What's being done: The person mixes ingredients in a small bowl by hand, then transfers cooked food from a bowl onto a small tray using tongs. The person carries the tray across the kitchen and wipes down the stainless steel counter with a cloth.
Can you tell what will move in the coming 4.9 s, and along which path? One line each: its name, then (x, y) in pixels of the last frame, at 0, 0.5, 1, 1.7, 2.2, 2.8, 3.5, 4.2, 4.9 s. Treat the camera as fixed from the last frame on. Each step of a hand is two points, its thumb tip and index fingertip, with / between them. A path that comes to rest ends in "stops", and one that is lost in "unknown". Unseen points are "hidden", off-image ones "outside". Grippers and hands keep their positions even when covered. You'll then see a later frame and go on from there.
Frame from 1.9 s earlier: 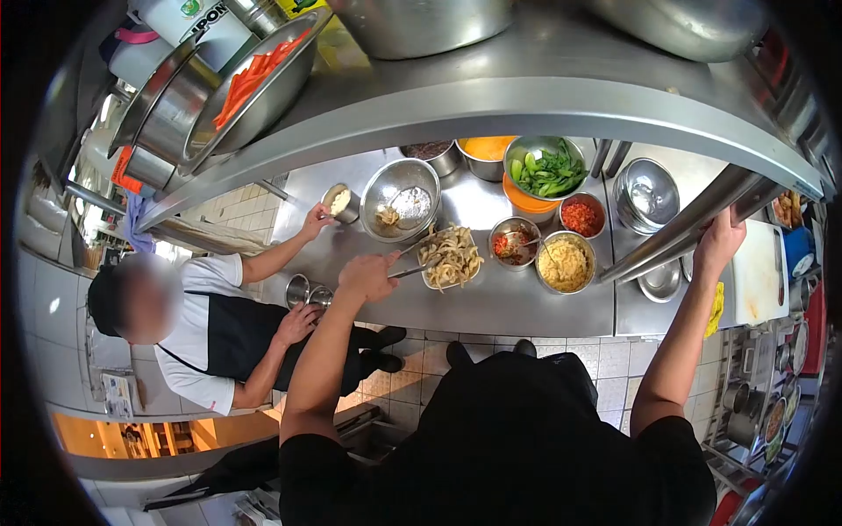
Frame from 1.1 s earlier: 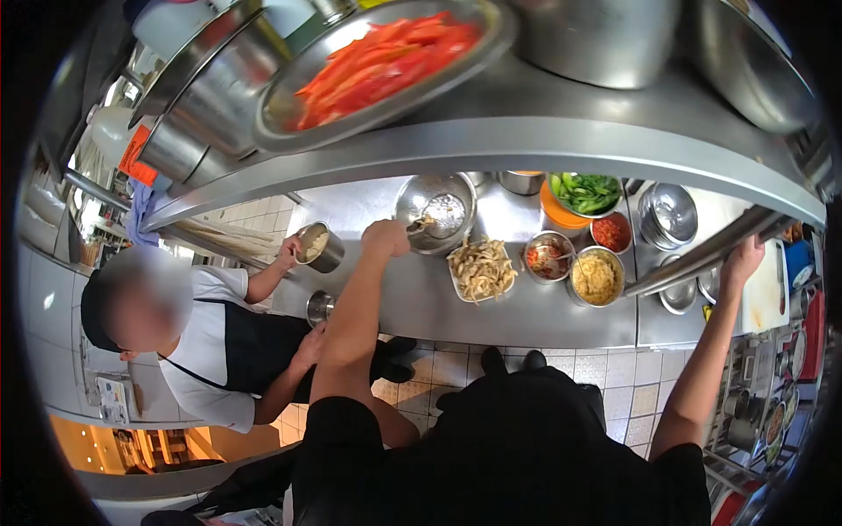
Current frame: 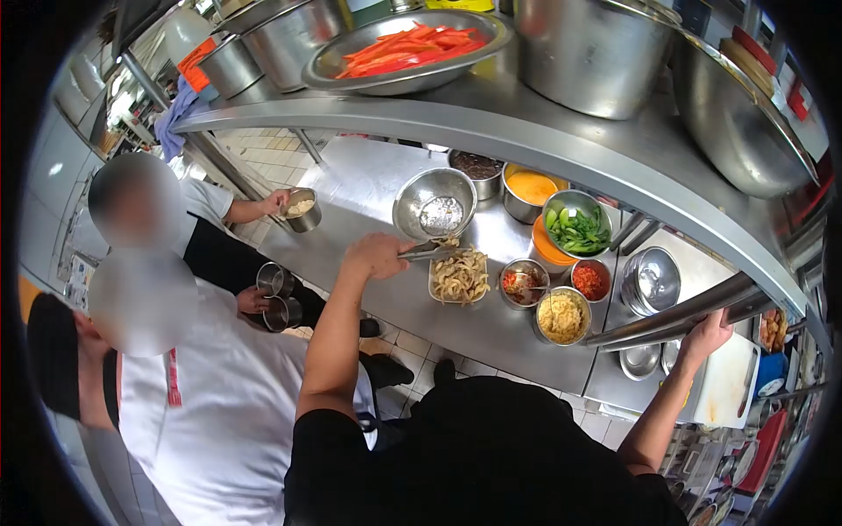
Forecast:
metal tongs: (422, 251) (411, 174) (416, 256) (403, 264) (435, 260) (483, 261) (479, 246) (440, 242) (404, 253)
clump of fried food pieces: (450, 243) (435, 159) (449, 250) hidden hidden hidden hidden hidden hidden
left hand: (408, 266)/(415, 246) (398, 194)/(404, 177) (399, 269)/(412, 250) (391, 281)/(400, 258) (420, 274)/(425, 253) (466, 269)/(468, 259) (457, 245)/(466, 240) (432, 251)/(437, 235) (395, 278)/(392, 253)
right hand: (721, 298)/(710, 305) (732, 301)/(723, 305) (745, 305)/(745, 291) (734, 310)/(729, 308) (719, 296)/(709, 310) (721, 294)/(711, 302) stops

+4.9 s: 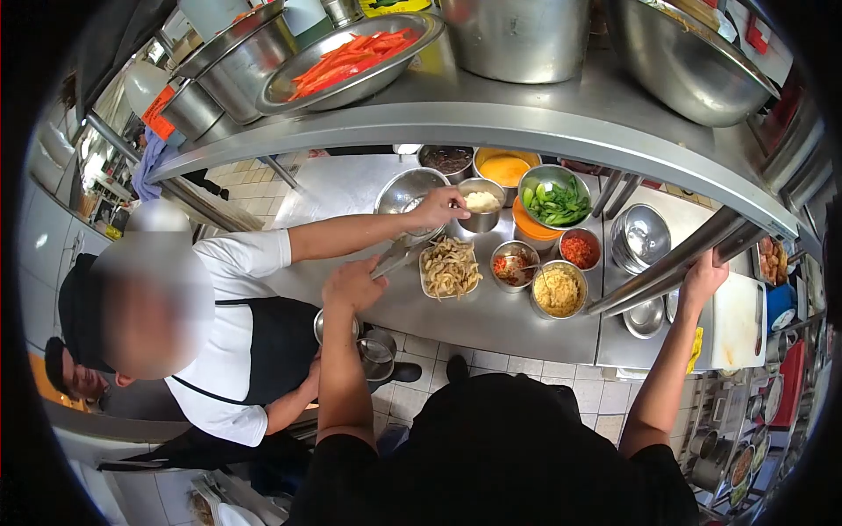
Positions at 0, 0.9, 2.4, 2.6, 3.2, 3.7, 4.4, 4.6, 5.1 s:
metal tongs: (391, 258) (395, 283) (398, 230) stops
small tray of fried strips: (449, 268) (449, 268) (447, 268) (448, 269) (456, 285) (475, 322) (389, 348) (340, 339) (248, 319)
left hand: (386, 283)/(379, 260) (393, 300)/(385, 288) (425, 276)/(430, 279) (428, 278)/(432, 278) (449, 305)/(452, 299) (474, 342)/(472, 335) (395, 369)/(393, 361) (346, 359)/(347, 352) (256, 335)/(259, 333)
right hand: (709, 236)/(701, 246) (710, 237)/(702, 247) (715, 241)/(707, 247) (716, 240)/(709, 242) (711, 238)/(701, 249) (697, 245)/(697, 252) (534, 334)/(547, 318) (396, 342)/(398, 333) (300, 301)/(300, 296)

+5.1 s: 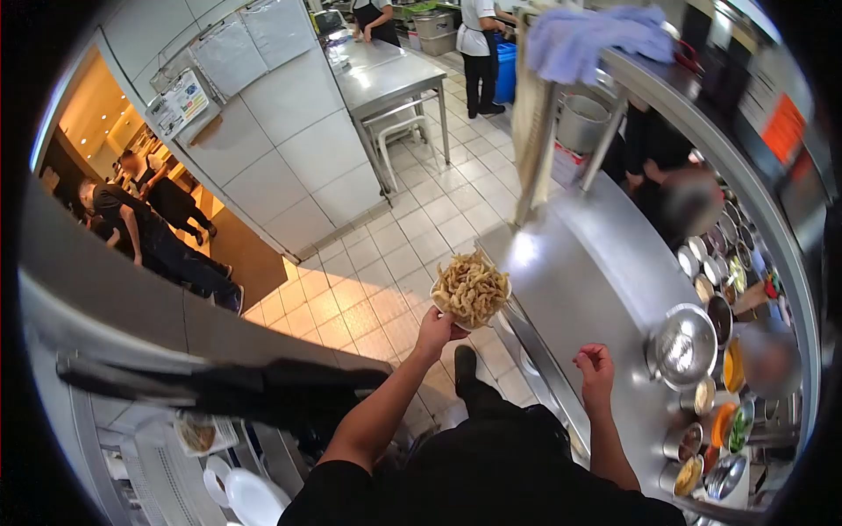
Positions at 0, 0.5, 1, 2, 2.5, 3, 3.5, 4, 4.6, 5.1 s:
small tray of fried strips: (470, 291) (389, 173) (381, 100) (371, 65) (365, 65) hidden hidden hidden hidden hidden
left hand: (455, 310)/(456, 307) (380, 188)/(381, 189) (377, 112)/(378, 112) (374, 69)/(375, 70) (368, 72)/(373, 74) (444, 93)/(449, 92) (432, 168)/(428, 174) (449, 373)/(449, 372) (541, 393)/(541, 388) (583, 487)/(580, 484)
right hand: (581, 356)/(584, 351) (448, 176)/(434, 187) (505, 242)/(504, 251) (467, 146)/(469, 151) (460, 130)/(459, 136) (405, 207)/(401, 218) (378, 256)/(376, 261) (367, 342)/(368, 341) outside/(494, 524) outside

